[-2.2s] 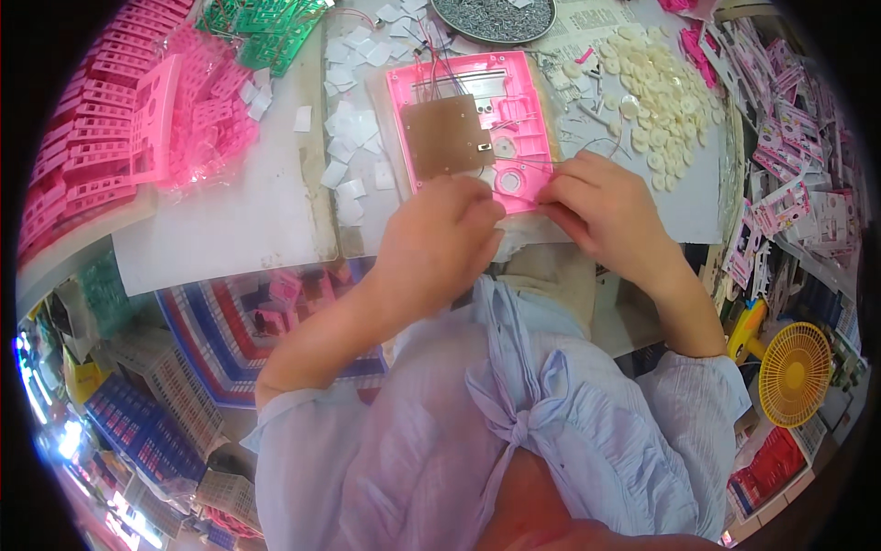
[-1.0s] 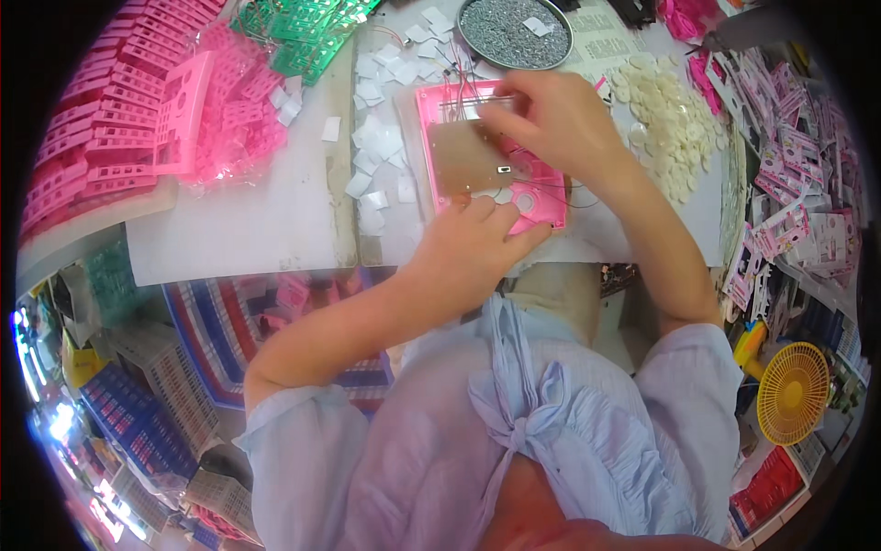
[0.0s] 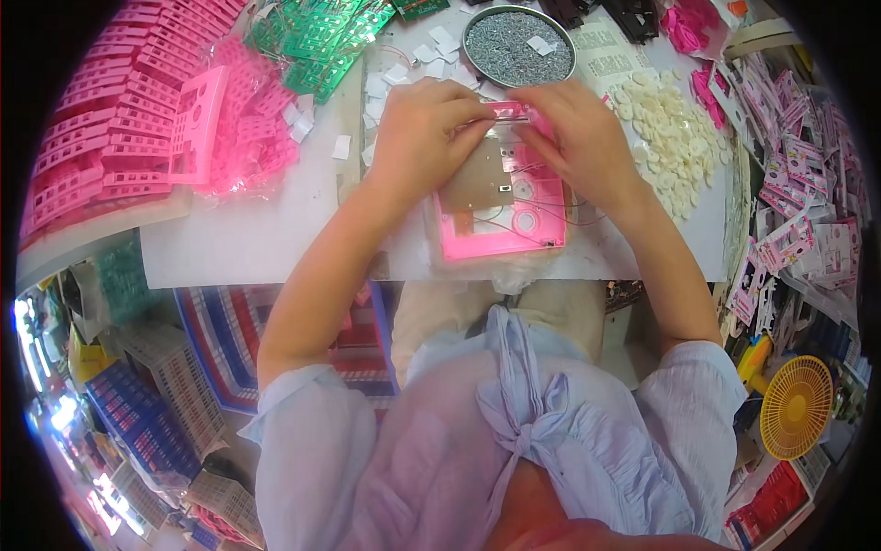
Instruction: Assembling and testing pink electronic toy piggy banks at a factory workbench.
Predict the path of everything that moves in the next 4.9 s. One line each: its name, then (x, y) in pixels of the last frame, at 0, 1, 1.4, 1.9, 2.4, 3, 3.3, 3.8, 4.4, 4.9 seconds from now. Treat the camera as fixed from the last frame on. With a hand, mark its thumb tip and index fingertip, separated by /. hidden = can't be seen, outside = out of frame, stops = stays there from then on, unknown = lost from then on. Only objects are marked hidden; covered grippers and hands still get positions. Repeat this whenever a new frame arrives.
left hand: (484, 121)/(484, 111) (495, 141)/(490, 137) (493, 143)/(486, 139) (497, 139)/(489, 128) (493, 129)/(484, 121) (495, 128)/(488, 125) (494, 128)/(487, 126) (504, 120)/(491, 112) (495, 138)/(497, 102) (481, 147)/(476, 139)
right hand: (521, 132)/(515, 111) (522, 186)/(524, 179) (521, 184)/(523, 176) (530, 173)/(533, 163) (520, 147)/(522, 137) (541, 171)/(520, 162) (532, 172)/(519, 162) (528, 174)/(510, 150) (511, 139)/(507, 135) (513, 165)/(505, 133)

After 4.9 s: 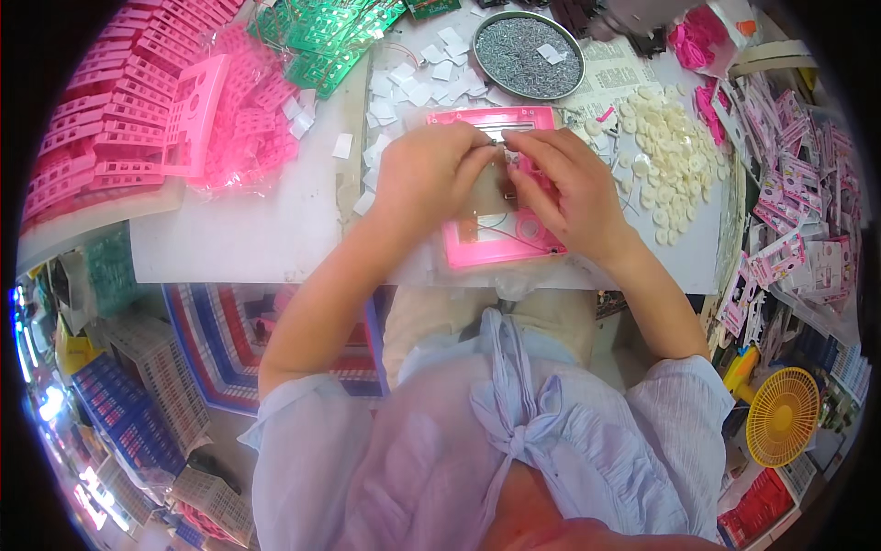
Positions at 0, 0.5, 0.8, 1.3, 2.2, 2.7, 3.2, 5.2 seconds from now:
black plastic feeder mechanism: hidden hidden (593, 25) (495, 170) (486, 166) (475, 187) (473, 187) (498, 170)
left hand: (487, 152)/(483, 144) (475, 170)/(478, 158) (465, 159)/(465, 149) (462, 146)/(466, 136) (450, 159)/(451, 152) (451, 177)/(447, 165) (471, 165)/(463, 162) (457, 156)/(458, 143)
right hand: (519, 173)/(513, 140) (578, 30)/(593, 17) (591, 40)/(620, 34) (526, 189)/(506, 141) (520, 177)/(494, 137) (519, 190)/(477, 166) (516, 196)/(497, 171) unknown

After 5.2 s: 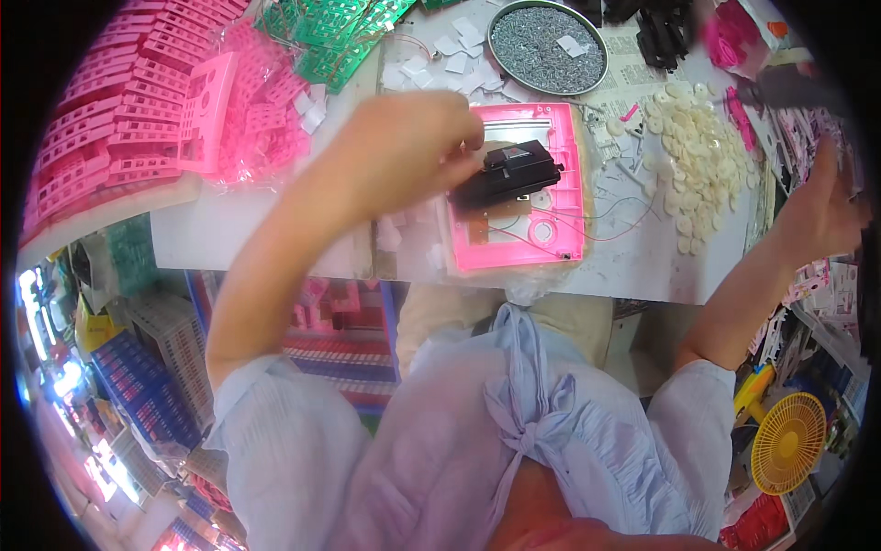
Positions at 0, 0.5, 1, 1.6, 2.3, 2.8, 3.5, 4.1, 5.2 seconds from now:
black plastic feeder mechanism: (505, 175) (501, 183) (480, 183) (481, 189) (498, 177) stops
gray electric screwdriver: (803, 88) hidden hidden hidden hidden hidden (774, 207) (748, 220) (676, 246)
left hand: (469, 154)/(470, 141) (468, 167)/(474, 156) (476, 163)/(464, 161) (479, 167)/(470, 159) (512, 46)/(505, 42) (538, 62)/(529, 58) (525, 187)/(530, 181) (493, 204)/(476, 165) (497, 211)/(485, 164)

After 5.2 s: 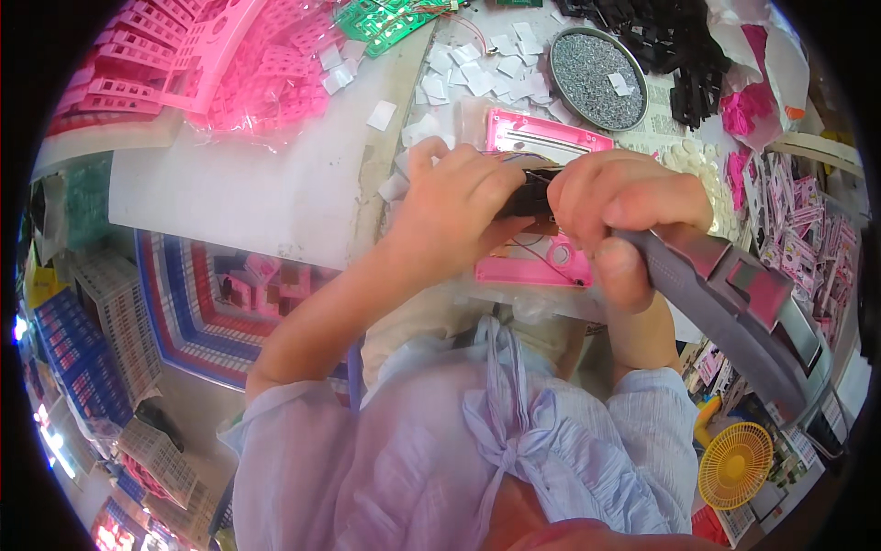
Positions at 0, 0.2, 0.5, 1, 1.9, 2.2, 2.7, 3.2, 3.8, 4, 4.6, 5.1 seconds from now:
pink toy panel with circuit board and wires: (540, 201) (540, 201) (540, 201) (547, 204) (557, 213) (557, 213) (557, 213) (557, 213) (550, 219) (555, 216) hidden hidden
black plastic feeder mechanism: (530, 194) (525, 197) (540, 190) (556, 142) (540, 142) (540, 142) (540, 142) (570, 146) (552, 149) (540, 144) hidden hidden
gray electric screwdriver: (709, 296) (705, 268) (796, 150) (796, 150) (796, 150) (760, 118) (825, 235) (828, 246) (746, 140) (739, 95) hidden hidden
magenta plastic knob: hidden hidden hidden hidden hidden hidden hidden hidden hidden hidden (732, 117) (641, 178)
left hand: (517, 224)/(524, 176) (514, 226)/(519, 182) (510, 219)/(516, 179) (524, 203)/(513, 127) (564, 68)/(559, 65) (594, 69)/(585, 62) (581, 177)/(582, 168) (579, 172)/(582, 156) (560, 165)/(567, 138) (558, 168)/(565, 139) (299, 328)/(301, 277) (659, 197)/(640, 160)
right hand: (595, 251)/(616, 196) (560, 237)/(573, 182) (564, 215)/(568, 105) (573, 123)/(577, 128) (610, 169)/(619, 142) (798, 162)/(789, 82) (772, 186)/(784, 120) (745, 193)/(764, 133) (614, 96)/(633, 88) (626, 94)/(621, 54) (739, 129)/(749, 120) (672, 196)/(683, 185)

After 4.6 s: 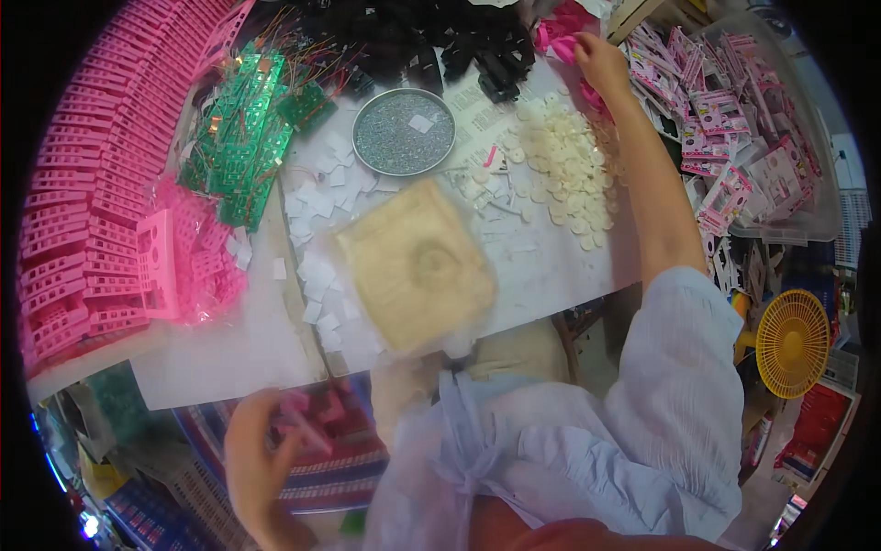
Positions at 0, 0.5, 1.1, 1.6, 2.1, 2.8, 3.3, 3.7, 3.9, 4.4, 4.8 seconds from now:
magenta plastic knob: (564, 47) (469, 189) (419, 263) (432, 262) stops
empty pink toy panel: (156, 263) (156, 263) (156, 263) (156, 263) (149, 253) (401, 292) (418, 255) (415, 271) (439, 279) (394, 264) (398, 271)
Hello Kitty printed faceplate: hidden hidden hidden hidden hidden hidden hidden (682, 151) (491, 299) (393, 272) (380, 288)
left hand: (295, 434)/(279, 400) (476, 198)/(461, 174) (447, 285)/(406, 218) (443, 317)/(429, 272) (182, 257)/(139, 246) (361, 322)/(314, 258) (372, 288)/(310, 220) (346, 263)/(339, 221) (402, 260)/(416, 221) (352, 287)/(317, 249) (383, 304)/(312, 255)
right hand: (574, 52)/(576, 36) (495, 183)/(496, 167) (498, 198)/(502, 161) (440, 253)/(439, 240) (502, 229)/(507, 222) (458, 300)/(436, 294) (654, 87)/(654, 71) (693, 127)/(694, 117) (489, 221)/(474, 185) (445, 258)/(418, 216) (416, 307)/(403, 235)

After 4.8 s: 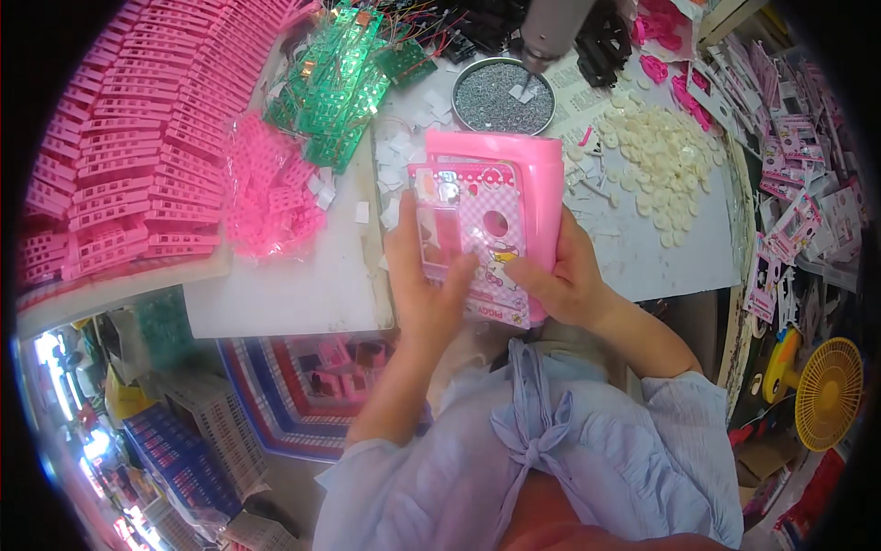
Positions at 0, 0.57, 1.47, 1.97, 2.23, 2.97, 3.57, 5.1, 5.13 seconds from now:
empty pink toy panel: (496, 225) (483, 224) (459, 234) (446, 212) (436, 197) (445, 191) (492, 191) (489, 228) (488, 229)
Hello Kitty printed faceplate: (471, 241) (476, 247) (460, 247) (452, 224) (441, 214) (455, 204) hidden hidden hidden
left hand: (468, 260)/(404, 200) (475, 266)/(401, 213) (386, 211)/(401, 204) (355, 197)/(383, 201) (343, 207)/(371, 201) (398, 239)/(406, 211) (410, 222)/(415, 192) (488, 215)/(489, 204) (484, 215)/(484, 206)
right hand: (507, 264)/(504, 192) (504, 282)/(492, 195) (513, 279)/(487, 209) (532, 292)/(517, 206) (525, 271)/(512, 201) (537, 251)/(529, 203) (540, 193)/(524, 154) (607, 120)/(604, 112) (610, 121)/(606, 113)

